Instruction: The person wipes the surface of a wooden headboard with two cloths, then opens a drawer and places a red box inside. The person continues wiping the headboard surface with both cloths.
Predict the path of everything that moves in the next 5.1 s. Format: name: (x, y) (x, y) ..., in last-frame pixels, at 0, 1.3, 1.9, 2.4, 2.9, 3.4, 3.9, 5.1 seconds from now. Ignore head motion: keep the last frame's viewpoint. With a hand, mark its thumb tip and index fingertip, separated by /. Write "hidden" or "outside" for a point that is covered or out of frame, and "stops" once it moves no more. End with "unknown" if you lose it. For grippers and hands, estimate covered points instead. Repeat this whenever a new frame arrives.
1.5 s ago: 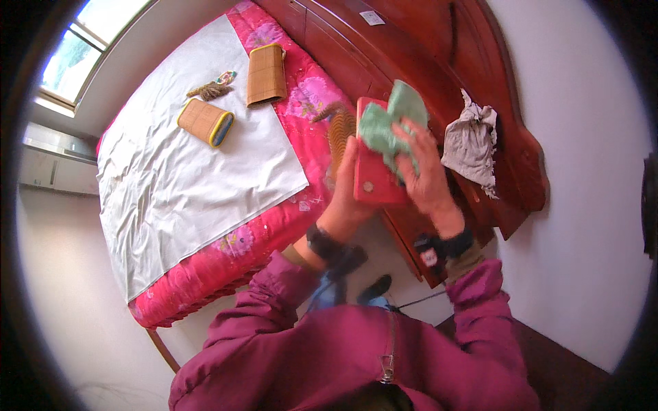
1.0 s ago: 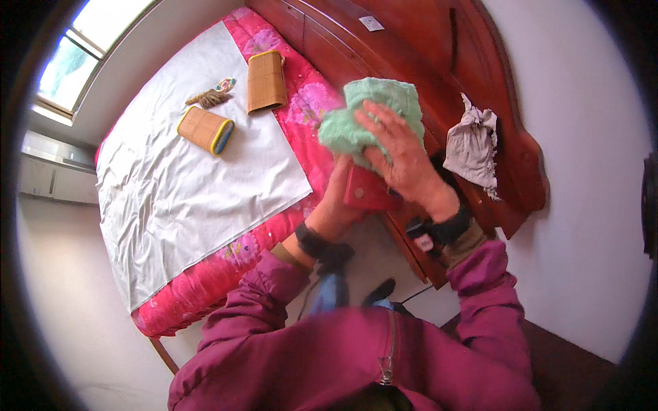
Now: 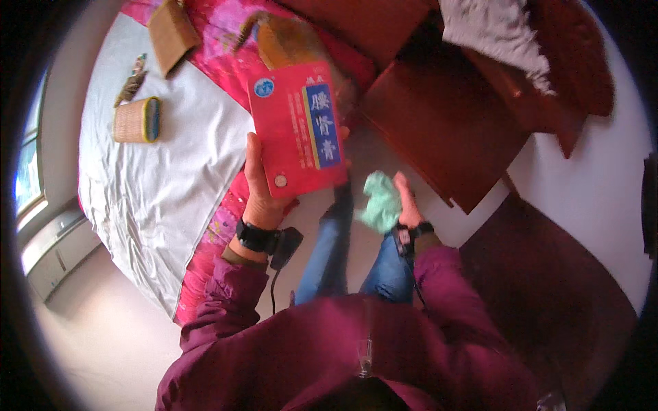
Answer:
red box with blue label: (296, 128) (344, 185) (361, 181) (374, 151) (369, 146) (373, 171) (417, 162) hidden
green cloth: (379, 202) (424, 180) (415, 198) (431, 191) (419, 196) (408, 209) (413, 213) (469, 228)
wooden nightstand drawer: (406, 166) (406, 166) (401, 152) (401, 153) (393, 154) (391, 171) (389, 170) hidden
left hand: (240, 136)/(305, 114) (326, 179)/(338, 177) (345, 172)/(358, 171) (354, 141)/(364, 144) (355, 133)/(362, 134) (362, 161)/(368, 166) (419, 173)/(420, 172) (409, 149)/(411, 131)
right hand: (392, 190)/(391, 173) (417, 187)/(419, 170) (451, 199)/(441, 188) (456, 197)/(449, 185) (448, 196)/(438, 183) (438, 207)/(429, 195) (440, 209)/(431, 198) (501, 234)/(491, 217)

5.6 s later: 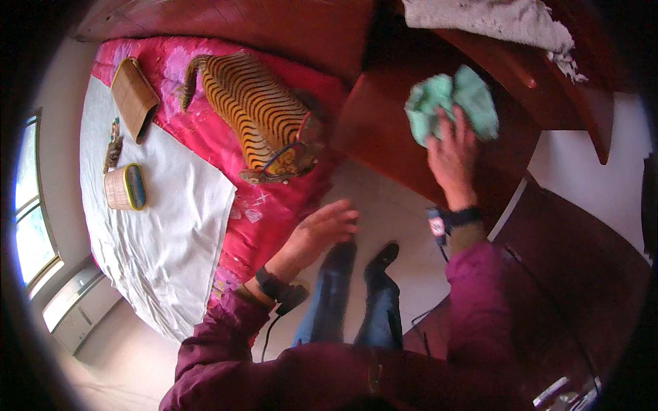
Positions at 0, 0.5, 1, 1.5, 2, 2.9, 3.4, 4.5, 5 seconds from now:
green cloth: (450, 105) (438, 159) (492, 244) hidden (608, 66) (614, 75) (612, 82) hidden hidden
frayed grey-white cloth: (488, 21) (488, 21) (488, 21) outside outside outside outside outside outside
left hand: (333, 218)/(346, 203) (285, 203)/(301, 186) outside unknown
right hand: (437, 137)/(443, 112) (421, 198)/(418, 174) (493, 253)/(497, 234) unknown

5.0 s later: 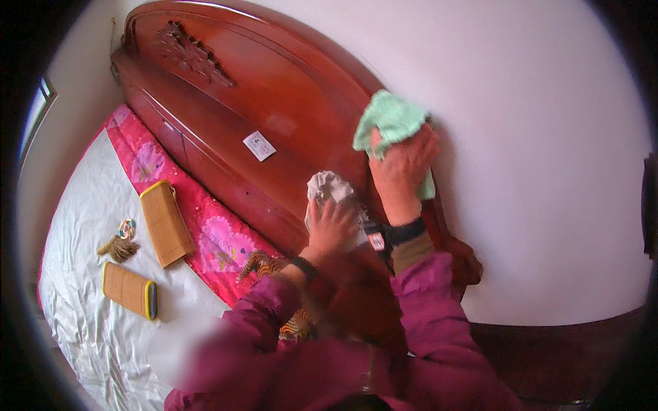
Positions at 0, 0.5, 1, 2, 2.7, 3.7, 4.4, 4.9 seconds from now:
green cloth: (393, 128) (277, 29) (443, 233) (399, 268) (344, 207) (381, 333) (430, 289) (391, 258)
frayed grey-white cloth: (334, 200) (324, 204) (343, 218) (342, 210) (299, 183) (262, 270) (380, 259) (342, 230)
left hand: (353, 227)/(351, 209) (355, 228)/(351, 215) (355, 232)/(356, 214) (352, 226)/(353, 212) (312, 208)/(314, 192) (287, 308)/(301, 289) (392, 279)/(397, 262) (356, 256)/(363, 238)
right hand: (377, 132)/(402, 116) (271, 34)/(275, 21) (433, 232)/(443, 218) (397, 273)/(406, 251) (332, 231)/(334, 209) (374, 346)/(378, 331) (416, 304)/(421, 289) (373, 277)/(377, 258)

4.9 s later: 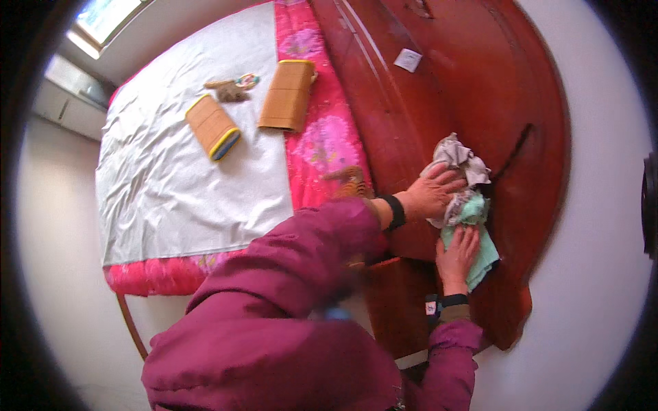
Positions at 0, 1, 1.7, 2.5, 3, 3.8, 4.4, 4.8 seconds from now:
green cloth: (473, 236) (469, 236) (472, 221) (472, 208) (475, 204) (434, 107) (429, 71) (463, 160)
frayed grey-white cloth: (455, 175) (461, 171) (445, 110) (452, 143) (459, 139) (407, 55) (405, 32) (403, 32)
left hand: (448, 208)/(465, 198) (450, 195)/(467, 189) (450, 132)/(460, 119) (450, 176)/(465, 164) (455, 172)/(469, 165) (408, 68)/(415, 65) (402, 41)/(415, 37) (404, 45)/(415, 38)
right hand: (444, 242)/(462, 226) (442, 244)/(461, 226) (447, 231)/(466, 208) (442, 214)/(460, 195) (447, 213)/(466, 194) (406, 93)/(423, 83) (402, 56)/(418, 52) (437, 153)/(457, 142)

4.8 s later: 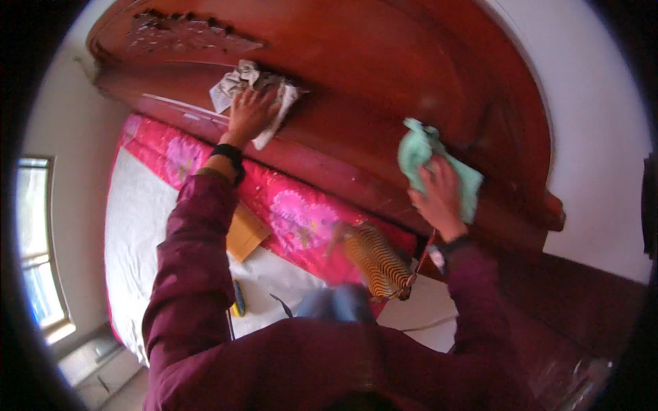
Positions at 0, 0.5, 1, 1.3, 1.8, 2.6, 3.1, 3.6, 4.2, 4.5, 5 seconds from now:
green cloth: (436, 167) (493, 216) (430, 173) (343, 121) (340, 120) (340, 120) (339, 117) (270, 85) (237, 97) (309, 147) (379, 157)
frayed grey-white cloth: (259, 98) (404, 161) (354, 136) (275, 106) (274, 98) (274, 97) (275, 103) (211, 87) (187, 99) (238, 128) (301, 135)
small white printed card: (220, 97) (220, 97) (220, 97) (220, 97) (220, 97) (484, 207) (503, 195) stops
left hand: (274, 109)/(276, 90) (419, 197)/(433, 176) (362, 168)/(376, 149) (286, 130)/(289, 111) (278, 131)/(282, 115) (285, 116)/(291, 96) (290, 126)/(296, 104) (222, 99)/(222, 84) (201, 111)/(198, 102) (253, 161)/(253, 143) (329, 176)/(336, 153)
right hand: (415, 193)/(423, 168) (473, 235)/(485, 211) (385, 190)/(402, 166) (309, 148)/(316, 120) (217, 130)/(217, 109) (492, 213)/(490, 209) (331, 144)/(336, 114) (234, 109)/(239, 87) (213, 119)/(213, 102) (295, 175)/(290, 159) (373, 189)/(368, 177)

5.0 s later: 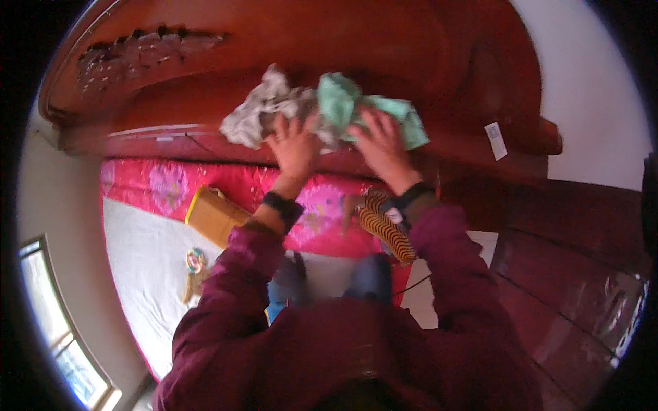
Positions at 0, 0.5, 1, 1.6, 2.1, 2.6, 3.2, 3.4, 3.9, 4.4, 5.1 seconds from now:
green cloth: (365, 111) (476, 158) (333, 143) (176, 124) (216, 125) (430, 152) (398, 183) (372, 181) (224, 153) (206, 171) (251, 176)
frayed grey-white cloth: (272, 111) (408, 128) (280, 136) (141, 139) (188, 142) (352, 151) (356, 166) (318, 168) (202, 136) (193, 113) (169, 116)
left hand: (315, 146)/(315, 119) (427, 169)/(446, 160) (276, 160)/(281, 153) (170, 130)/(162, 122) (225, 128)/(216, 121) (401, 162)/(391, 144) (367, 185)/(377, 173) (331, 181)/(335, 168) (224, 154)/(223, 148) (208, 127)/(201, 114) (182, 117)/(180, 105)
right hand: (365, 144)/(355, 133) (464, 179)/(471, 174) (330, 154)/(326, 149) (185, 135)/(179, 127) (238, 136)/(226, 126) (434, 164)/(433, 158) (405, 189)/(404, 181) (377, 186)/(379, 183) (242, 157)/(240, 148) (224, 127)/(216, 107) (264, 181)/(262, 174)

